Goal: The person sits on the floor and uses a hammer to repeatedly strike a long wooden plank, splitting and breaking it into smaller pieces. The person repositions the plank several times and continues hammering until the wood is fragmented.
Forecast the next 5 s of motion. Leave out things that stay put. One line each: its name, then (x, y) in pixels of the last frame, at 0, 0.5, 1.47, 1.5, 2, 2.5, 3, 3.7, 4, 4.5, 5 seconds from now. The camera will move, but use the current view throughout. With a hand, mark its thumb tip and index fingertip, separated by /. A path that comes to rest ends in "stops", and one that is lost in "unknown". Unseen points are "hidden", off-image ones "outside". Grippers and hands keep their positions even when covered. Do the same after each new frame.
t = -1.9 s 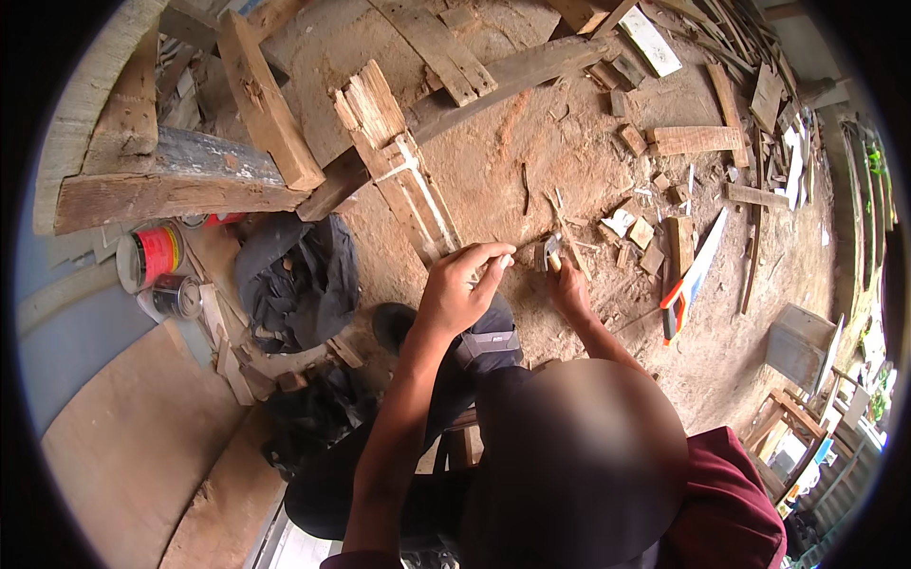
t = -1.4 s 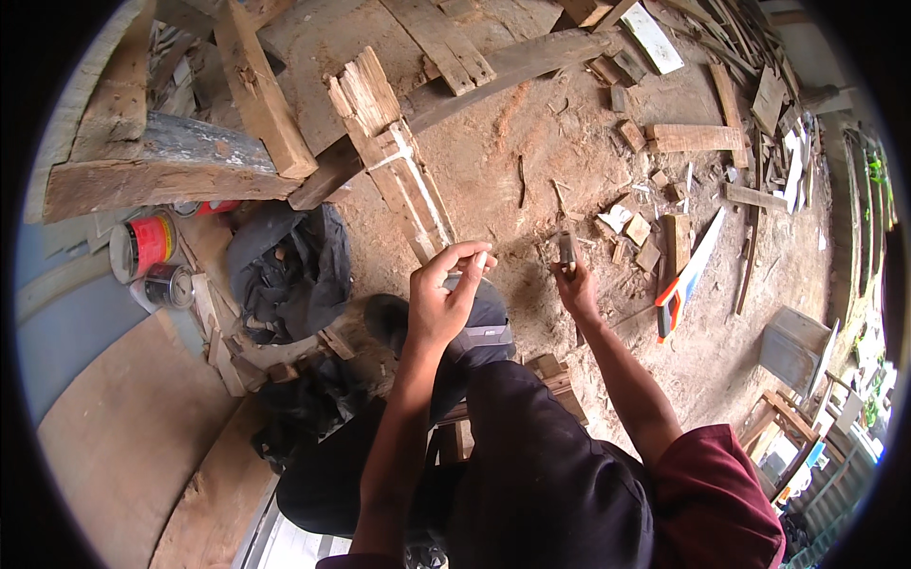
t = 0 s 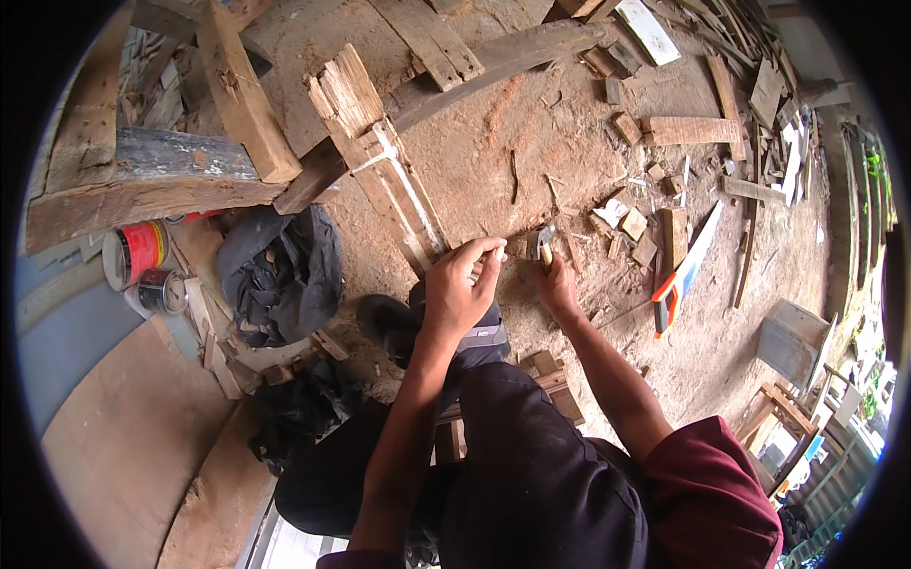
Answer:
claw hammer with wooden handle: (547, 255) (560, 267) (563, 268) (567, 266) (568, 245) (536, 242) (530, 243) (426, 213) (417, 211) (412, 203) (412, 189)
left hand: (497, 254)/(501, 242) (501, 255)/(503, 245) (502, 266)/(511, 250) (502, 268)/(513, 249) (511, 260)/(532, 242) (393, 140)/(388, 122) (376, 140)/(374, 125) (390, 139)/(387, 121) (398, 146)/(384, 120) (387, 137)/(386, 126) (388, 142)/(386, 129)
right hand: (537, 264)/(546, 264) (552, 270)/(557, 273) (545, 272)/(550, 282) (548, 269)/(553, 285) (556, 258)/(546, 261) (504, 264)/(514, 265) (495, 260)/(507, 267) (419, 232)/(435, 211) (404, 229)/(427, 209) (404, 222)/(429, 204) (407, 208)/(431, 198)

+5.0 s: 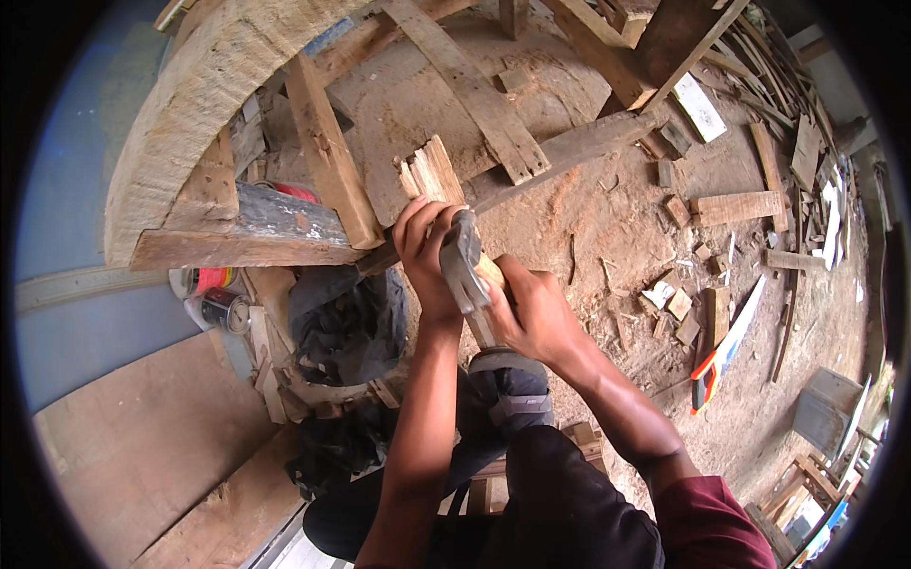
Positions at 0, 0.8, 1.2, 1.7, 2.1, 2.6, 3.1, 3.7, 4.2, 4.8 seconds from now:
claw hammer with wooden handle: (483, 272) (483, 270) (488, 305) (486, 304) (480, 276) (488, 295) (482, 304) (478, 262) (520, 279) (490, 229)
left hand: (464, 226)/(463, 214) (465, 225)/(464, 215) (470, 229)/(461, 205) (471, 229)/(456, 201) (479, 231)/(454, 199) (480, 222)/(451, 197) (477, 219)/(452, 199) (472, 224)/(454, 200) (463, 220)/(444, 193) (422, 219)/(406, 197)
right hand: (477, 289)/(498, 281) (473, 292)/(492, 277) (474, 318)/(493, 298) (470, 321)/(490, 296) (466, 302)/(488, 280) (467, 311)/(491, 289) (468, 320)/(490, 296) (463, 296)/(489, 277) (513, 287)/(519, 286) (488, 240)/(480, 201)

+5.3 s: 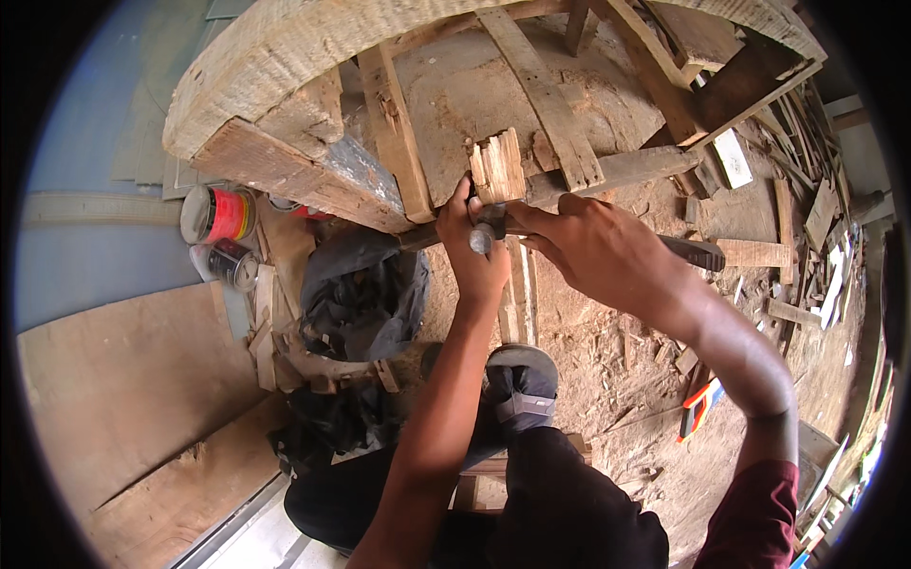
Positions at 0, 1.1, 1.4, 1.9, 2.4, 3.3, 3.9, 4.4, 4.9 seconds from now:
claw hammer with wooden handle: (534, 226) (519, 210) (501, 205) (542, 234) (548, 295) (535, 291) (479, 303) (501, 282) (557, 249)
long splintered plank with white streaks: (517, 262) (517, 262) (517, 262) (517, 262) (517, 262) (519, 221) (512, 239) (518, 243) (511, 247)
left hand: (478, 204)/(466, 181) (477, 217)/(469, 179) (476, 207)/(469, 178) (474, 202)/(469, 179) (470, 204)/(466, 182) (487, 160)/(466, 146) (463, 127)/(501, 149) (466, 126)/(500, 143) (468, 129)/(502, 141)
right hand: (554, 238)/(531, 211) (569, 205)/(541, 189) (558, 201)/(512, 181) (580, 225)/(540, 214) (546, 316)/(557, 286) (533, 314)/(547, 283) (480, 325)/(490, 290) (498, 306)/(509, 275) (538, 271)/(552, 251)

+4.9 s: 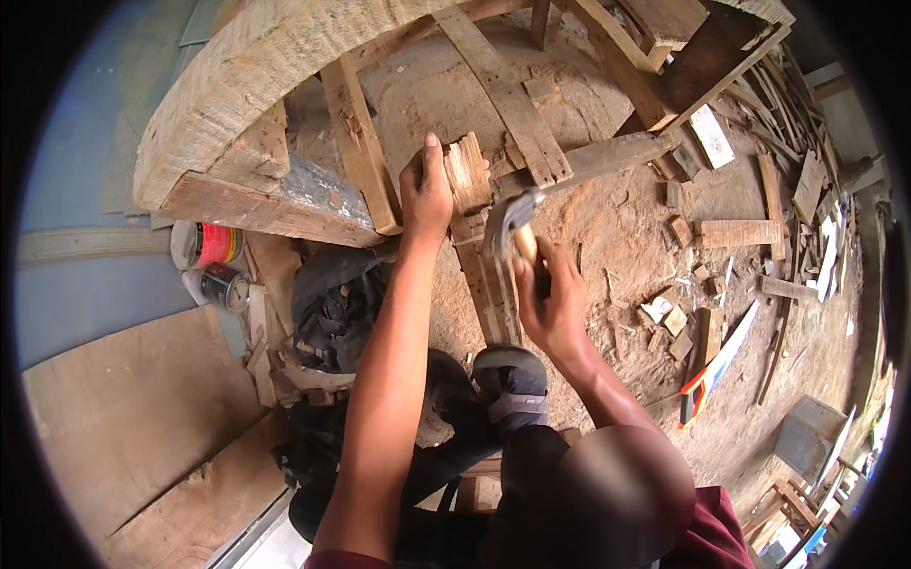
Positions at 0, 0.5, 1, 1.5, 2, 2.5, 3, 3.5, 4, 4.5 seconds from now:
claw hammer with wooden handle: (525, 248) (567, 277) (583, 294) (583, 294) (583, 294) (575, 300) (573, 315) (543, 200) (544, 217) (543, 228)
left hand: (430, 136)/(468, 143) (423, 141)/(453, 150) (423, 138)/(443, 155) (424, 139)/(445, 150) (425, 136)/(448, 156) (432, 136)/(440, 161) stops
right hand: (512, 271)/(525, 250) (561, 292)/(573, 280) (501, 239)/(516, 237) (493, 218)/(502, 232) (489, 231)/(498, 244) (573, 311)/(582, 313) (564, 342)/(575, 347) (549, 239)/(558, 219) (547, 255)/(555, 244) (540, 267)/(548, 261)

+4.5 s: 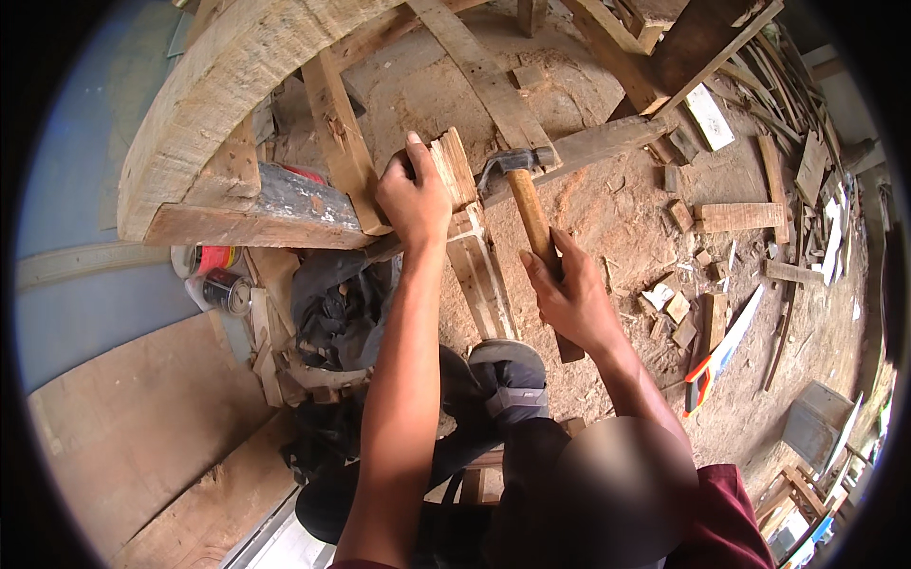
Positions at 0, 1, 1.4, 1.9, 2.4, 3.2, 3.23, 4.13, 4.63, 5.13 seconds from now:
claw hammer with wooden handle: (532, 222) (529, 222) (540, 200) (580, 209) (559, 228) (530, 259) (533, 259) (543, 253) (529, 228) (549, 221)
left hand: (415, 135)/(426, 164) (418, 135)/(425, 153) (416, 137)/(427, 155) (426, 133)/(432, 159) (431, 134)/(430, 151) (433, 140)/(431, 156) (433, 139)/(431, 155) (418, 140)/(430, 153) stops
right hand: (531, 261)/(541, 255) (525, 258)/(543, 199) (551, 238)/(541, 177) (555, 231)/(568, 221) (550, 252)/(564, 232) (529, 273)/(529, 236) (531, 276)/(532, 238) (531, 266)/(533, 227) (527, 258)/(534, 221) (543, 242)/(554, 199)

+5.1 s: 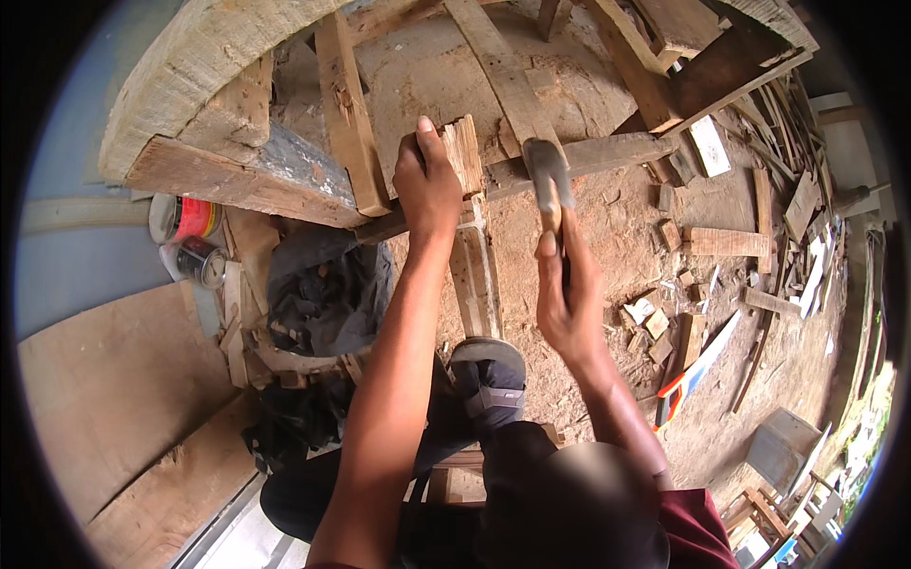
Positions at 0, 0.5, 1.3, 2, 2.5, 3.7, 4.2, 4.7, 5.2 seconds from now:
claw hammer with wooden handle: (554, 223) (537, 170) (576, 227) (540, 204) (526, 226) (543, 205) (528, 234) (542, 215) (538, 227)
left hand: (427, 122)/(438, 141) (433, 119)/(441, 154) (411, 113)/(431, 147) (414, 115)/(429, 152) (414, 115)/(430, 153) (432, 116)/(445, 140) (427, 117)/(440, 141) stops
right hand: (544, 243)/(560, 202) (551, 194)/(551, 160) (568, 244)/(585, 203) (535, 231)/(541, 190) (531, 274)/(540, 207) (547, 228)/(552, 237) (530, 260)/(518, 283) (555, 232)/(552, 263) (550, 244)/(547, 276)

